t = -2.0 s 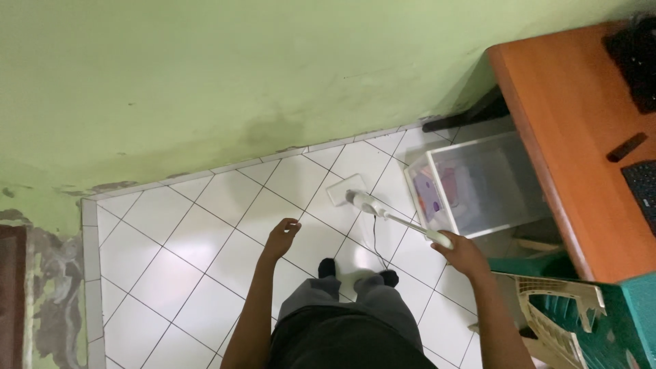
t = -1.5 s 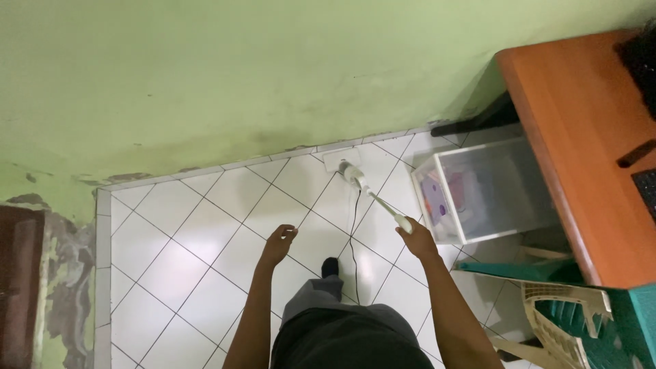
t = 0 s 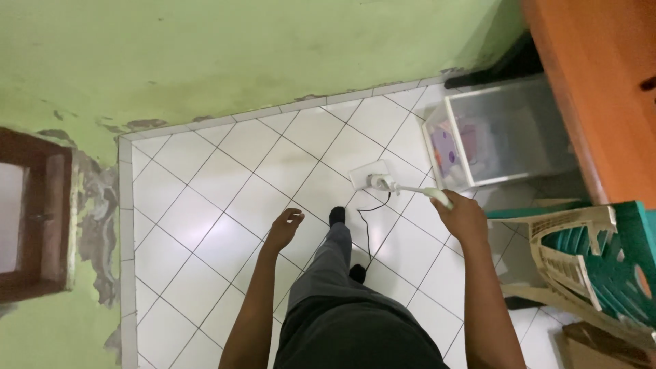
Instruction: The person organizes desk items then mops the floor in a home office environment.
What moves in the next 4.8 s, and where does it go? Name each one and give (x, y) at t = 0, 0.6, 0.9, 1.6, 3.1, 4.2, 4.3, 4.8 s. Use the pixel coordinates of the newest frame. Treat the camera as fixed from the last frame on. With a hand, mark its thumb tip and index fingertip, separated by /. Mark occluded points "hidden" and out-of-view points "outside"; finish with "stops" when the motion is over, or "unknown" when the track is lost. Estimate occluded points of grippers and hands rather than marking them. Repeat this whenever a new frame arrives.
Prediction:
white corded stick mop: (385, 183) (361, 157) (367, 172) (364, 176) (320, 267) (292, 185) (301, 193) (287, 172)
left hand: (302, 215)/(299, 213) (286, 228)/(283, 227) (288, 229)/(285, 227) (290, 248)/(287, 245) (248, 352)/(247, 341) (226, 269)/(225, 266) stops
right hand: (431, 202)/(439, 196) (384, 221)/(390, 217) (404, 232)/(408, 231) (400, 222)/(407, 207) (368, 292)/(374, 281) (344, 198)/(353, 193) (354, 200)/(362, 197) (330, 189)/(339, 184)

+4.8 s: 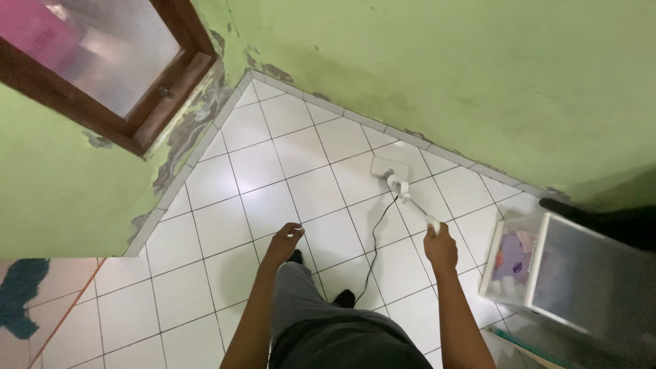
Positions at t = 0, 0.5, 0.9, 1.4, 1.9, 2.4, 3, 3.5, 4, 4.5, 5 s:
white corded stick mop: (400, 187) (399, 186) (396, 211) (401, 163) (399, 178) (395, 176) (392, 130) (376, 131) (386, 122) (374, 134) (385, 117)
left hand: (302, 230)/(299, 227) (293, 240)/(290, 237) (299, 236)/(296, 233) (301, 238)/(297, 235) (304, 225)/(299, 222) (313, 204)/(311, 201) (320, 138)/(317, 139) (321, 122)/(319, 123) (316, 124)/(315, 125) (306, 123)/(305, 124) (308, 122)/(308, 122)
right hand: (429, 225)/(436, 226) (426, 229)/(434, 229) (435, 244)/(444, 249) (418, 212)/(427, 215) (429, 216)/(439, 222) (424, 211)/(434, 218) (408, 172)/(417, 181) (398, 167)/(406, 180) (395, 165)/(402, 176) (401, 165)/(409, 178) (391, 164)/(395, 176)

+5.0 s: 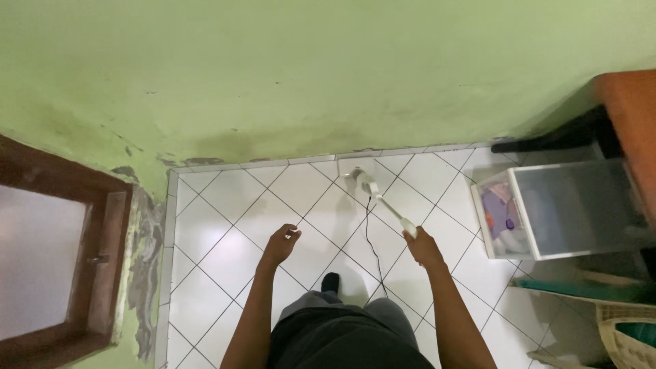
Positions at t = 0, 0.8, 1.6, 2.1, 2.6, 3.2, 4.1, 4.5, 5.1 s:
white corded stick mop: (368, 186) (373, 201) (391, 238) (422, 293) (386, 278) (320, 241) (284, 177) (270, 168) (239, 162)
left hand: (300, 231)/(297, 227) (283, 238)/(278, 235) (308, 282)/(301, 278) (330, 329)/(321, 325) (312, 355)/(303, 349) (247, 345)/(242, 341) (244, 270)/(240, 271) (260, 238)/(256, 240) (244, 235)/(241, 240)
right hand: (403, 230)/(411, 236) (424, 240)/(435, 246) (447, 273)/(455, 275) (497, 319)/(504, 312) (441, 291)/(453, 280) (376, 254)/(391, 246) (347, 160)/(360, 155) (332, 140)/(343, 135) (293, 130)/(305, 125)

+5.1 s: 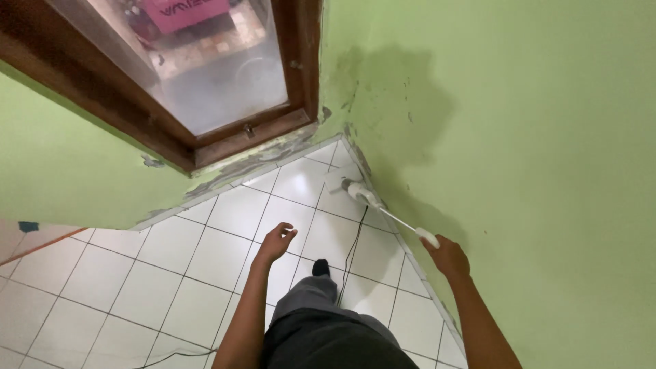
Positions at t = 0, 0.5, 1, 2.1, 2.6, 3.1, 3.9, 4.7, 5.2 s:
white corded stick mop: (364, 195) (355, 156) (359, 172) (358, 167) (359, 166) (357, 156) (372, 186) (357, 153) (347, 180)
left hand: (295, 229)/(290, 226) (304, 219)/(298, 218) (294, 203)/(287, 202) (291, 207)/(284, 206) (292, 211)/(286, 211) (290, 212)/(283, 212) (292, 204)/(285, 202) (291, 192)/(287, 190) (288, 191)/(286, 187)
right hand: (420, 237)/(431, 245) (402, 200)/(412, 205) (414, 197)/(424, 207) (409, 194)/(420, 202) (407, 196)/(418, 206) (406, 195)/(416, 205) (428, 210)/(445, 220) (389, 200)/(399, 210) (372, 246)/(379, 260)

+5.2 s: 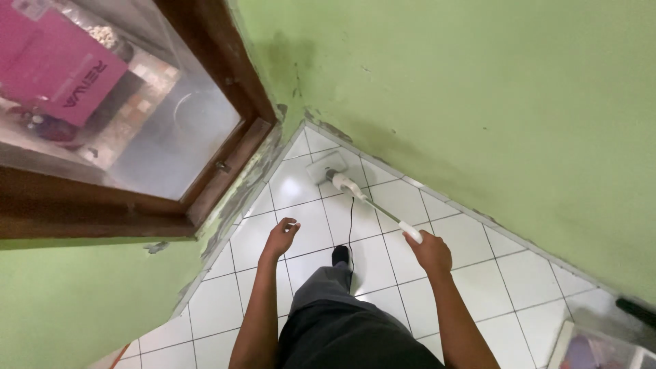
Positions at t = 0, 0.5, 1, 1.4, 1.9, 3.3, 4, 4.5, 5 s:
white corded stick mop: (346, 186) (373, 272) (377, 310) (385, 275) (377, 345) (369, 343) (341, 324) (315, 262) (310, 213)
left hand: (299, 224)/(295, 221) (297, 270)/(294, 263) (283, 316)/(282, 305) (282, 318)/(281, 309) (295, 319)/(294, 310) (276, 334)/(274, 324) (263, 330)/(262, 319) (242, 306)/(240, 298) (246, 278)/(243, 273)
right hand: (404, 235)/(417, 242) (410, 340)/(420, 357) outside (385, 337)/(390, 347) outside outside outside (367, 324)/(379, 325) (368, 258)/(377, 256)

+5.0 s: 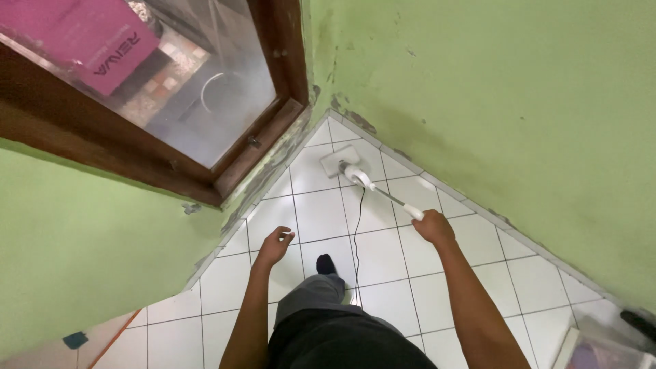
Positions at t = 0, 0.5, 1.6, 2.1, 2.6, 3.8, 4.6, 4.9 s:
white corded stick mop: (359, 177) (360, 161) (350, 167) (365, 177) (388, 208) (345, 280) (329, 318) (321, 306)
left hand: (294, 233)/(289, 230) (307, 221)/(300, 219) (304, 240)/(298, 239) (297, 234)/(291, 233) (296, 224)/(291, 220) (247, 290)/(245, 283) (208, 319)/(211, 308) (196, 312)/(199, 301)
right hand: (413, 222)/(420, 222) (420, 206)/(426, 209) (410, 182)/(431, 187) (440, 200)/(465, 207) (465, 225)/(484, 238) (389, 364)/outside outside outside

